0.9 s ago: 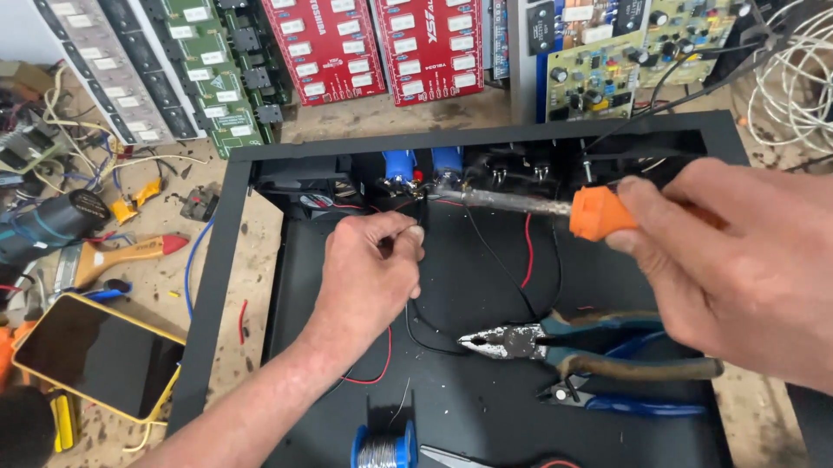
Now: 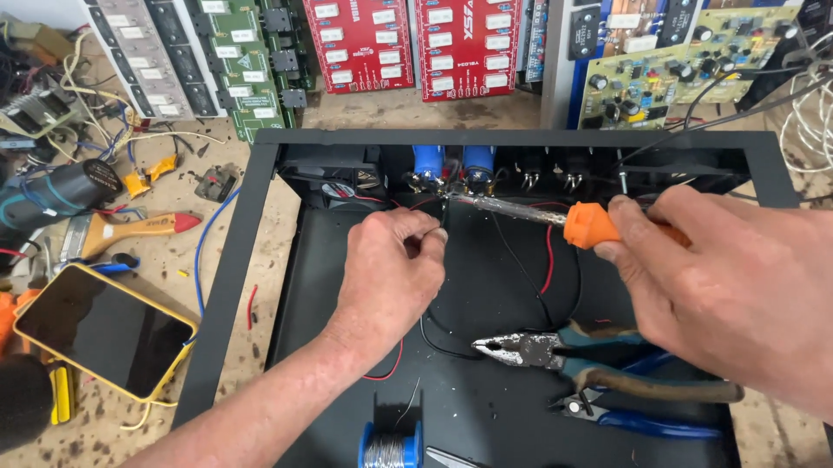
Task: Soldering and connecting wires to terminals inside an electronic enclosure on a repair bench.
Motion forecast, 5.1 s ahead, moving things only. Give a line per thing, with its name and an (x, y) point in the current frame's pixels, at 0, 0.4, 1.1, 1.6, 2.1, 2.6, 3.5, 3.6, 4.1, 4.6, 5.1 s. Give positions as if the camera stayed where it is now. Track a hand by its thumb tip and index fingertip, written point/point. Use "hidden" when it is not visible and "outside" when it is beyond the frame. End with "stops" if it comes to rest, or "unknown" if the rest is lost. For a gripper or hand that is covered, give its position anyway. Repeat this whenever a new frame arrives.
thin black wire: (422, 319) (420, 320) (422, 320) (423, 319) (425, 317) (427, 316) (434, 309) stops
left hand: (429, 238)/(441, 265) (424, 240)/(425, 270) (421, 239)/(416, 271) (422, 240)/(423, 275) (420, 242)/(434, 274) (426, 238)/(449, 265) (425, 235)/(447, 267) (426, 236)/(448, 266) (427, 234)/(452, 263) stops
right hand: (618, 251)/(621, 198) (611, 249)/(614, 197) (605, 246)/(607, 195) (602, 245)/(604, 197) (605, 247)/(607, 200) stops

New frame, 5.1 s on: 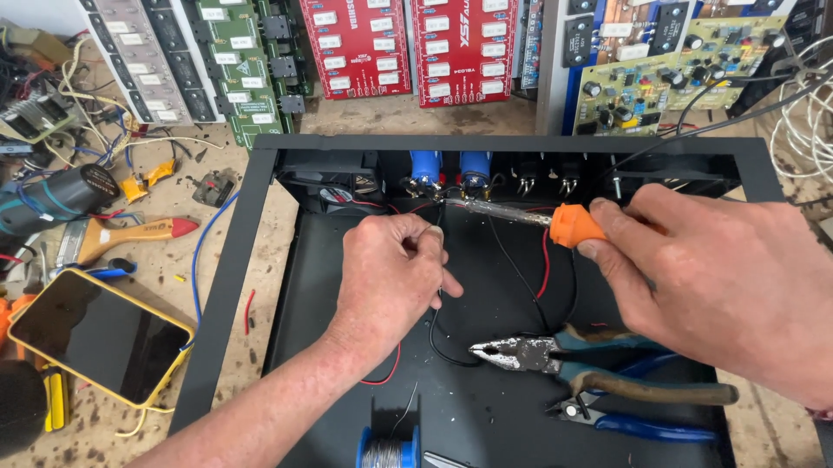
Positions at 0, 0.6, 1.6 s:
orange-handled soldering iron: (571, 226) (570, 227) (762, 222)
right hand: (597, 248)/(605, 205) (594, 253)/(604, 206) (755, 245)/(774, 231)

